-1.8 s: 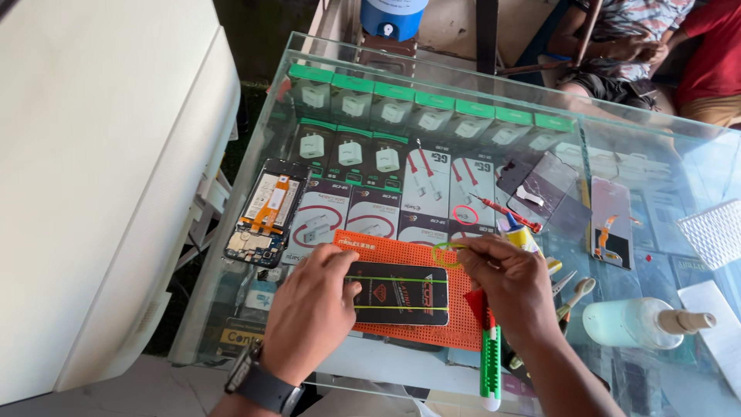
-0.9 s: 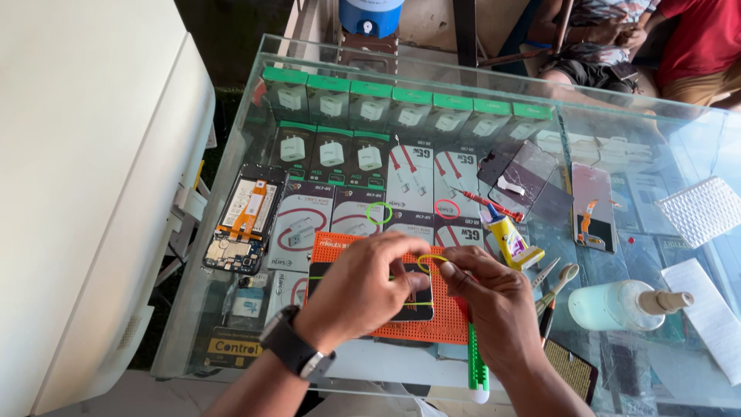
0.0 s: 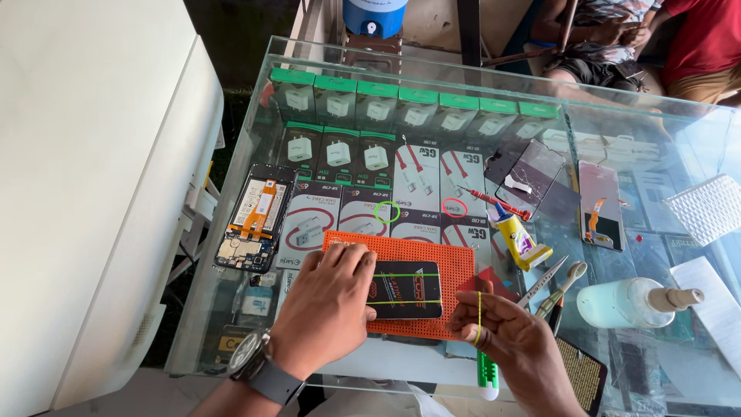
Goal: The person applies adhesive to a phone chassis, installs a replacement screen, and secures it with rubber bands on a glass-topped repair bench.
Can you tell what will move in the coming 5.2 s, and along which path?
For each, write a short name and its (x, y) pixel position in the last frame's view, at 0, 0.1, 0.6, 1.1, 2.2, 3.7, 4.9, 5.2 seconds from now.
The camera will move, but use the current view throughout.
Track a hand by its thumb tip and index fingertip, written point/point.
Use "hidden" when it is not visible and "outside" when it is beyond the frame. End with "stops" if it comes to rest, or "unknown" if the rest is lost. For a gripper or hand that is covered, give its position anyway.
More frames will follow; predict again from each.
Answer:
black phone with printed screen cover: (380, 290) (384, 293) (403, 271) (386, 283) (446, 337) (407, 316) (426, 338) (412, 322)
yellow rubber band: (478, 317) (482, 317) (483, 330) (449, 328) (466, 303) (469, 344) (427, 341) (417, 310)
left hand: (372, 313)/(370, 257) (374, 320)/(375, 254) (412, 283)/(408, 260) (410, 291)/(394, 274) (445, 349)/(482, 337) (371, 313)/(447, 285) (409, 353)/(444, 301) (403, 319)/(434, 300)
right hand: (464, 330)/(460, 299) (467, 326)/(467, 296) (474, 336)/(462, 298) (441, 325)/(431, 294) (497, 320)/(492, 267) (562, 328)/(590, 283) (506, 274)/(489, 265) (449, 324)/(448, 301)

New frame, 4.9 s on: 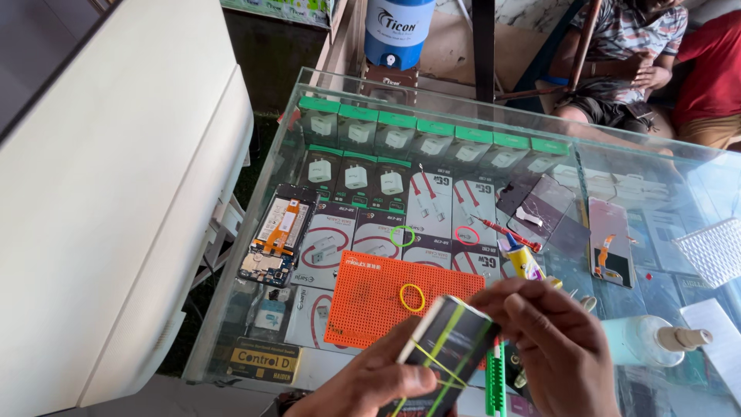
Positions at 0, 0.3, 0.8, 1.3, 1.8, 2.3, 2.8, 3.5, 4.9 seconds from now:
black phone with printed screen cover: (437, 361) (422, 345) (419, 342) (391, 355) (453, 356) (435, 343) (475, 359) (404, 366) (416, 356)
yellow rubber band: (438, 365) (428, 333) (429, 322) (444, 355) (512, 327) (485, 321) (501, 344) (411, 341) (415, 321)
left hand: (420, 376)/(454, 325) (414, 342)/(444, 324) (416, 308)/(447, 315) (373, 326)/(436, 329) (420, 350)/(481, 307) (425, 366)/(473, 294) (465, 397)/(502, 330) (387, 367)/(434, 336) (420, 339)/(427, 301)
right hand: (515, 302)/(498, 293) (459, 349)/(459, 326) (446, 333)/(445, 323) (591, 353)/(595, 342) (541, 357)/(599, 313) (593, 322)/(577, 272) (504, 397)/(461, 323) (498, 303)/(475, 290) (443, 326)/(447, 310)

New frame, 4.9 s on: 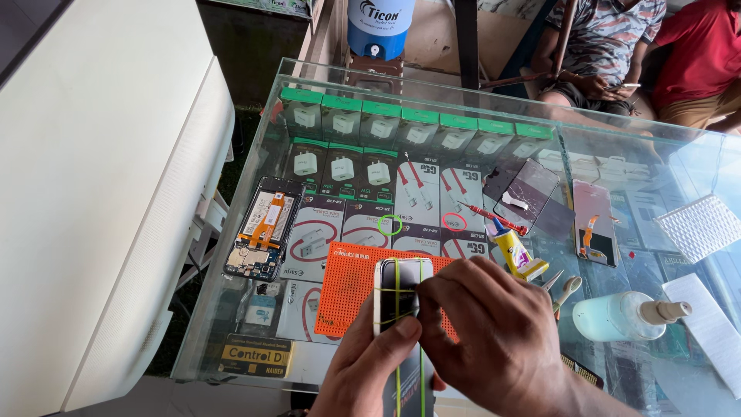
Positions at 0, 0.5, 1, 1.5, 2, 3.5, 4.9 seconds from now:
black phone with printed screen cover: (402, 342) (394, 350) (391, 355) (393, 354) (401, 358) (426, 374) (427, 381)
yellow rubber band: (399, 306) (400, 315) (397, 324) (399, 334) (405, 344) (431, 357) (432, 359)
left hand: (405, 323)/(413, 287) (371, 332)/(414, 311) (360, 334)/(418, 326) (351, 319)/(417, 308) (356, 328)/(425, 314) (375, 327)/(416, 320) (377, 330)/(444, 327)
right hand: (427, 310)/(431, 293) (461, 302)/(465, 295) (469, 311)/(467, 296) (455, 359)/(455, 340) (470, 336)/(479, 283) (494, 325)/(477, 306) (479, 334)/(476, 309)

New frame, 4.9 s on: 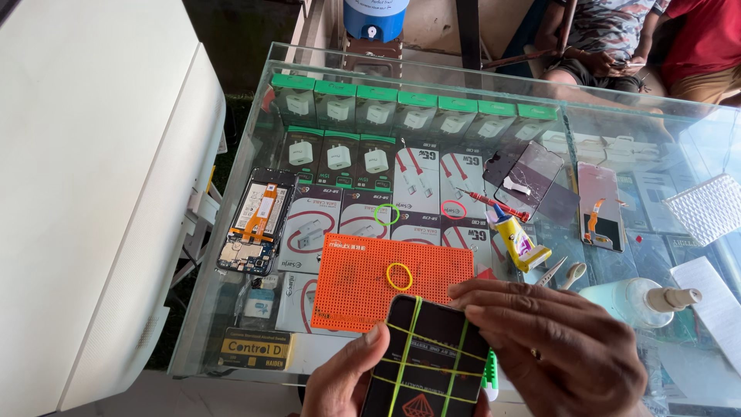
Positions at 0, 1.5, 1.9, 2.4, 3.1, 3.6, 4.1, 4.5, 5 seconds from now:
black phone with printed screen cover: (425, 376) (337, 307) (371, 279) (373, 299) (373, 299) (373, 299) (384, 302) (376, 313) (407, 311)
yellow rubber band: (431, 353) (313, 275) (344, 261) (345, 283) (345, 283) (345, 283) hidden hidden hidden
yellow rubber band: (398, 276) (403, 276) (470, 295) (468, 325) (372, 380) (376, 342) (445, 345) (478, 341) (459, 306)
left hand: (374, 324)/(444, 320) (293, 271)/(332, 250) (350, 265)/(350, 237) (324, 340)/(336, 327) (341, 381)/(343, 389) (372, 314)/(371, 327) (376, 320)/(389, 267) (347, 339)/(376, 274) (382, 359)/(393, 270)
right hand: (479, 329)/(476, 303) (414, 288)/(413, 285) (487, 308)/(474, 305) (477, 345)/(463, 316) (374, 388)/(367, 370) (396, 391)/(396, 393) (425, 371)/(418, 328) (444, 362)/(461, 313) (446, 305)/(434, 278)

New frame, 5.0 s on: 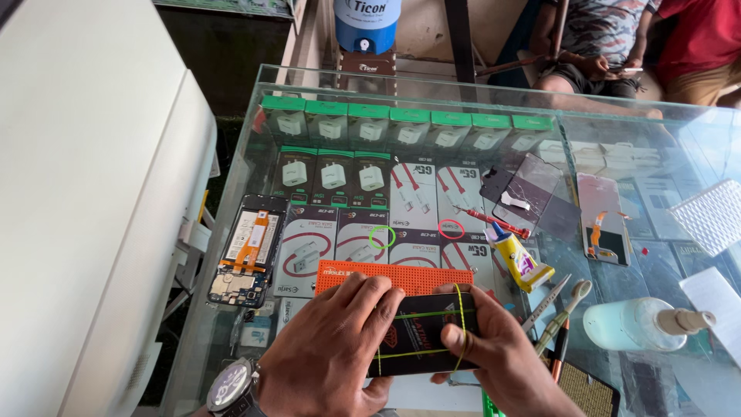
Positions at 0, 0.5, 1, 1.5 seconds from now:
black phone with printed screen cover: (408, 334) (436, 358) (442, 360) (409, 333)
yellow rubber band: hidden (401, 389) (394, 403) (394, 393)
yellow rubber band: (461, 327) (464, 338) (459, 339) (424, 321)
left hand: (383, 386)/(392, 293) (402, 410)/(435, 385) (400, 363)/(441, 363) (406, 337)/(436, 324)
right hand: (448, 327)/(435, 296) (474, 347)/(468, 310) (477, 350)/(480, 296) (458, 370)/(455, 354)

